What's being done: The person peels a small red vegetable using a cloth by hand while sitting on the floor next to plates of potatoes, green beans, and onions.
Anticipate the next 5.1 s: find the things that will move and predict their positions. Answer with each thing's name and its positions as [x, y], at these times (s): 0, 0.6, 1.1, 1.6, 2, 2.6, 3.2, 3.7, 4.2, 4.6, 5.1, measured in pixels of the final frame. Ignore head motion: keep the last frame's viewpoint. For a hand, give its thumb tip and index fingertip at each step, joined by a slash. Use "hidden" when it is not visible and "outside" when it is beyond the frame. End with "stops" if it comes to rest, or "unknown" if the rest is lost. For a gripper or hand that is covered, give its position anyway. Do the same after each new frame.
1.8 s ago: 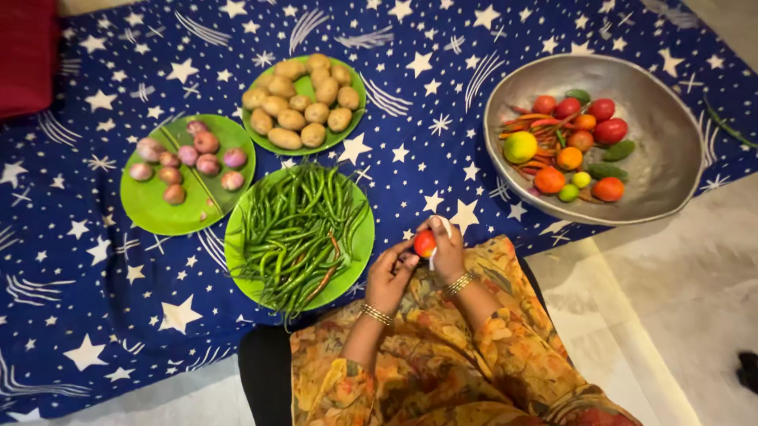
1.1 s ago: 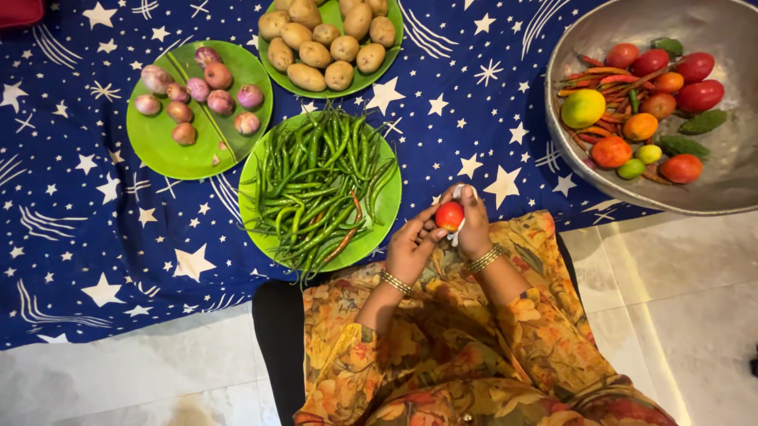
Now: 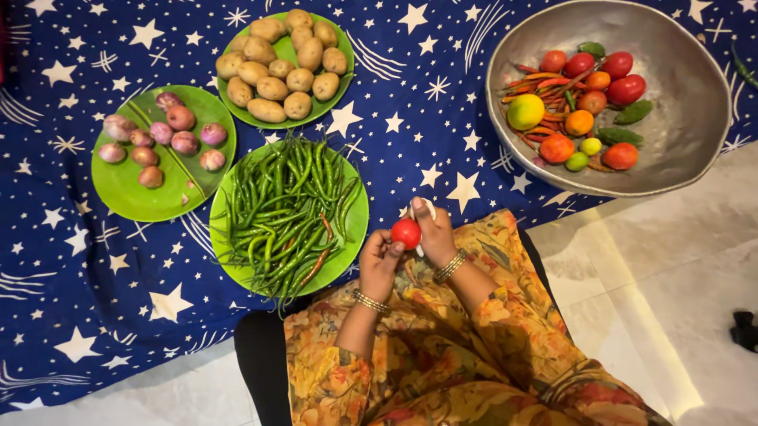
small round red tomato: [405, 233] [409, 224] [408, 221] [411, 226] [402, 222] [399, 222] [403, 224] [449, 167] [426, 100] [416, 76] [417, 73]
small white cloth: [424, 208] [422, 236] [418, 236] [420, 243] [418, 242] [415, 244] [422, 237] [466, 185] [443, 187] [439, 188] [437, 187]
left hand: [402, 242]/[399, 238] [413, 239]/[399, 217] [410, 237]/[399, 215] [413, 243]/[400, 224] [401, 236]/[391, 215] [407, 239]/[387, 211] [403, 233]/[394, 218] [452, 175]/[438, 159] [442, 105]/[411, 91] [426, 79]/[400, 69] [427, 85]/[401, 66]
right hand: [418, 200]/[405, 220] [425, 193]/[404, 212] [417, 201]/[404, 209] [421, 194]/[402, 219] [416, 197]/[402, 212] [409, 200]/[398, 217] [411, 200]/[406, 216] [468, 165]/[459, 160] [443, 172]/[441, 163] [436, 175]/[434, 170] [434, 177]/[431, 172]

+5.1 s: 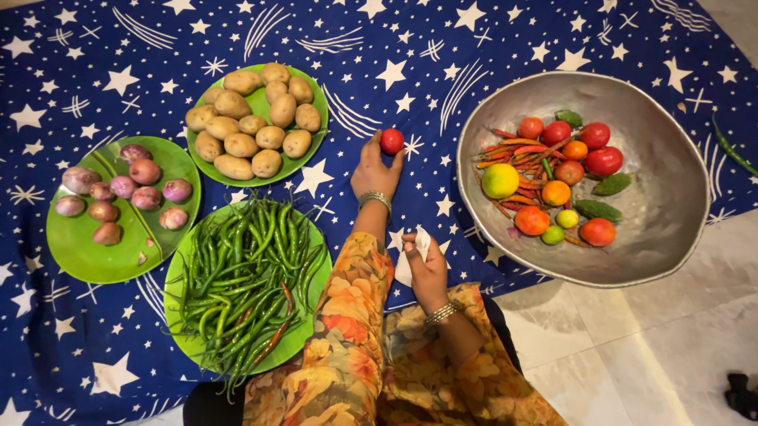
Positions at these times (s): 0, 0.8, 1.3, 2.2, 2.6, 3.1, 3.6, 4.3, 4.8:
larger oval red tomato: [603, 162] [603, 162] [603, 162] [603, 162] [603, 160] [587, 172] [405, 309] [379, 340] [375, 337]
small white cloth: [411, 256] [413, 256] [439, 252] [626, 135] [613, 146] [611, 163] [410, 324] [403, 319] [394, 328]
left hand: [403, 151]/[378, 132] [391, 151]/[371, 125] [410, 200]/[389, 166] [405, 241]/[396, 211] [407, 242]/[401, 214] [410, 237]/[405, 211] [386, 314]/[381, 289] [384, 363]/[363, 325] [380, 357]/[359, 323]
right hand: [408, 245]/[406, 239] [408, 247]/[404, 241] [436, 235]/[435, 228] [606, 147]/[631, 136] [592, 171]/[617, 144] [561, 191]/[591, 142] [423, 277]/[402, 287] [408, 287]/[392, 298] [383, 320]/[374, 298]

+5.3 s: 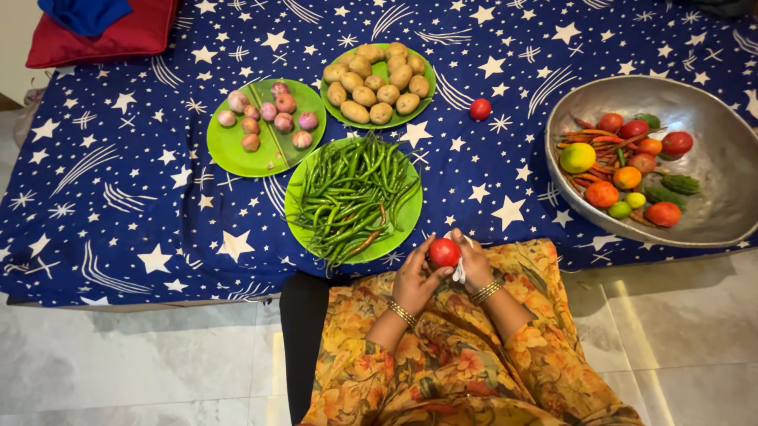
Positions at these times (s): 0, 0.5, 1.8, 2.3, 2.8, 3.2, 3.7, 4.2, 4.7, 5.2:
larger oval red tomato: [444, 252] [440, 250] [451, 243] [498, 217] [500, 217] [499, 225] [459, 264] [447, 258] stops
small white cloth: [458, 267] [452, 265] [461, 252] [492, 237] [491, 230] [490, 239] [457, 273] [454, 271] [462, 264] [459, 272]
left hand: [451, 271]/[433, 235] [446, 272]/[431, 237] [435, 267]/[433, 248] [337, 313]/[334, 307] [298, 321]/[292, 318] [277, 306]/[263, 300] [457, 274]/[446, 249] [448, 275]/[436, 243] stops
right hand: [459, 231]/[445, 243] [442, 252]/[434, 239] [455, 233]/[446, 231] [524, 203]/[497, 201] [511, 201]/[503, 200] [508, 203]/[496, 206] [457, 237]/[446, 243] [453, 235]/[437, 240] [451, 247]/[446, 241] [463, 236]/[446, 246]

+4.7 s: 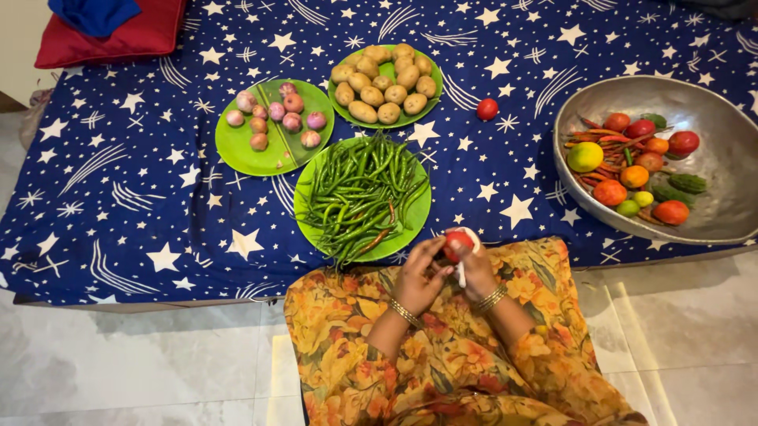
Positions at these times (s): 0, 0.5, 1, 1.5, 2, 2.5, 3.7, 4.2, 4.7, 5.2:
larger oval red tomato: [458, 245] [451, 251] [446, 247] [448, 255] [442, 262] [441, 251] [443, 254] [436, 249] [441, 253] [446, 249]
small white cloth: [465, 257] [462, 265] [456, 261] [458, 270] [456, 267] [455, 272] [457, 272] [448, 256] [455, 269] [456, 261]
left hand: [449, 270]/[444, 238] [451, 268]/[438, 239] [448, 264]/[437, 233] [456, 271]/[440, 240] [459, 277]/[439, 238] [441, 260]/[433, 235] [451, 268]/[437, 239] [428, 254]/[423, 241] [445, 267]/[430, 253] [448, 270]/[435, 243]
right hand: [455, 240]/[449, 234] [465, 229]/[449, 240] [447, 243]/[440, 235] [458, 233]/[443, 245] [451, 234]/[438, 239] [455, 233]/[434, 243] [459, 232]/[437, 247] [435, 262]/[431, 234] [457, 230]/[443, 243] [448, 247]/[440, 239]

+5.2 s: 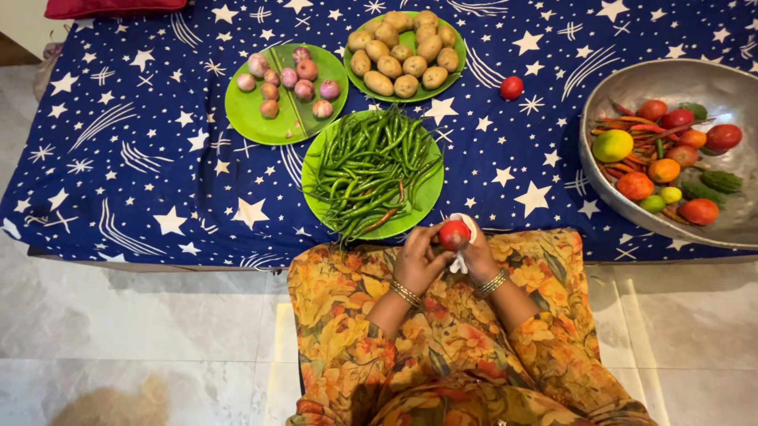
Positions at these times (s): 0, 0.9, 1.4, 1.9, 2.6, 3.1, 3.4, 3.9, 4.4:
larger oval red tomato: [454, 234] [451, 247] [449, 254] [445, 249] [439, 242] [436, 235] [433, 231] [430, 224] [449, 238]
small white cloth: [463, 247] [435, 255] [461, 247] [437, 248] [451, 241] [454, 240] [439, 233] [435, 214] [455, 229]
left hand: [454, 256]/[443, 227] [437, 251]/[437, 238] [444, 257]/[445, 245] [433, 242]/[434, 235] [446, 250]/[442, 241] [457, 261]/[452, 238] [440, 241]/[439, 224] [423, 234]/[425, 215] [448, 255]/[441, 236]
right hand: [456, 232]/[448, 223] [435, 263]/[428, 236] [472, 223]/[447, 216] [433, 248]/[431, 224] [444, 242]/[445, 215] [471, 235]/[470, 194] [454, 242]/[454, 206] [440, 239]/[446, 211] [462, 232]/[452, 222]

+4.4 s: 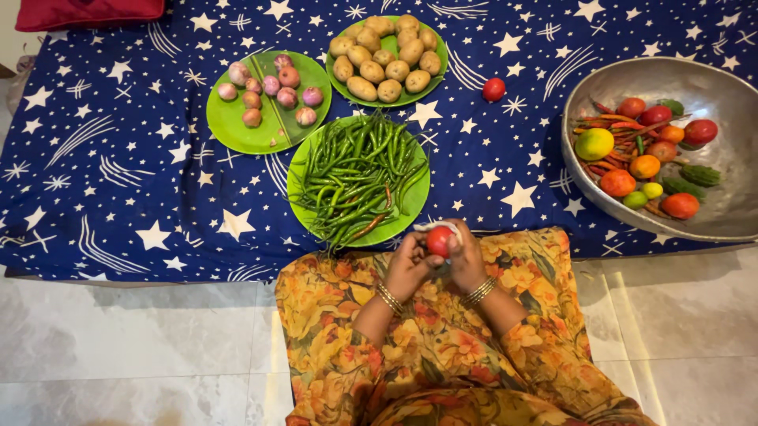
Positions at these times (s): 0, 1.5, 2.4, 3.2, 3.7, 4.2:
larger oval red tomato: [439, 241] [439, 240] [440, 248] [433, 239] [419, 233] [463, 203]
small white cloth: [445, 232] [439, 231] [438, 233] [437, 231] [438, 252] [459, 222]
left hand: [439, 258]/[432, 240] [439, 255]/[430, 222] [435, 263]/[437, 233] [428, 258]/[428, 227] [427, 251]/[413, 219] [451, 264]/[435, 223]
right hand: [452, 235]/[442, 225] [457, 229]/[439, 232] [451, 225]/[436, 236] [440, 236]/[431, 228] [441, 233]/[430, 235] [457, 212]/[462, 197]

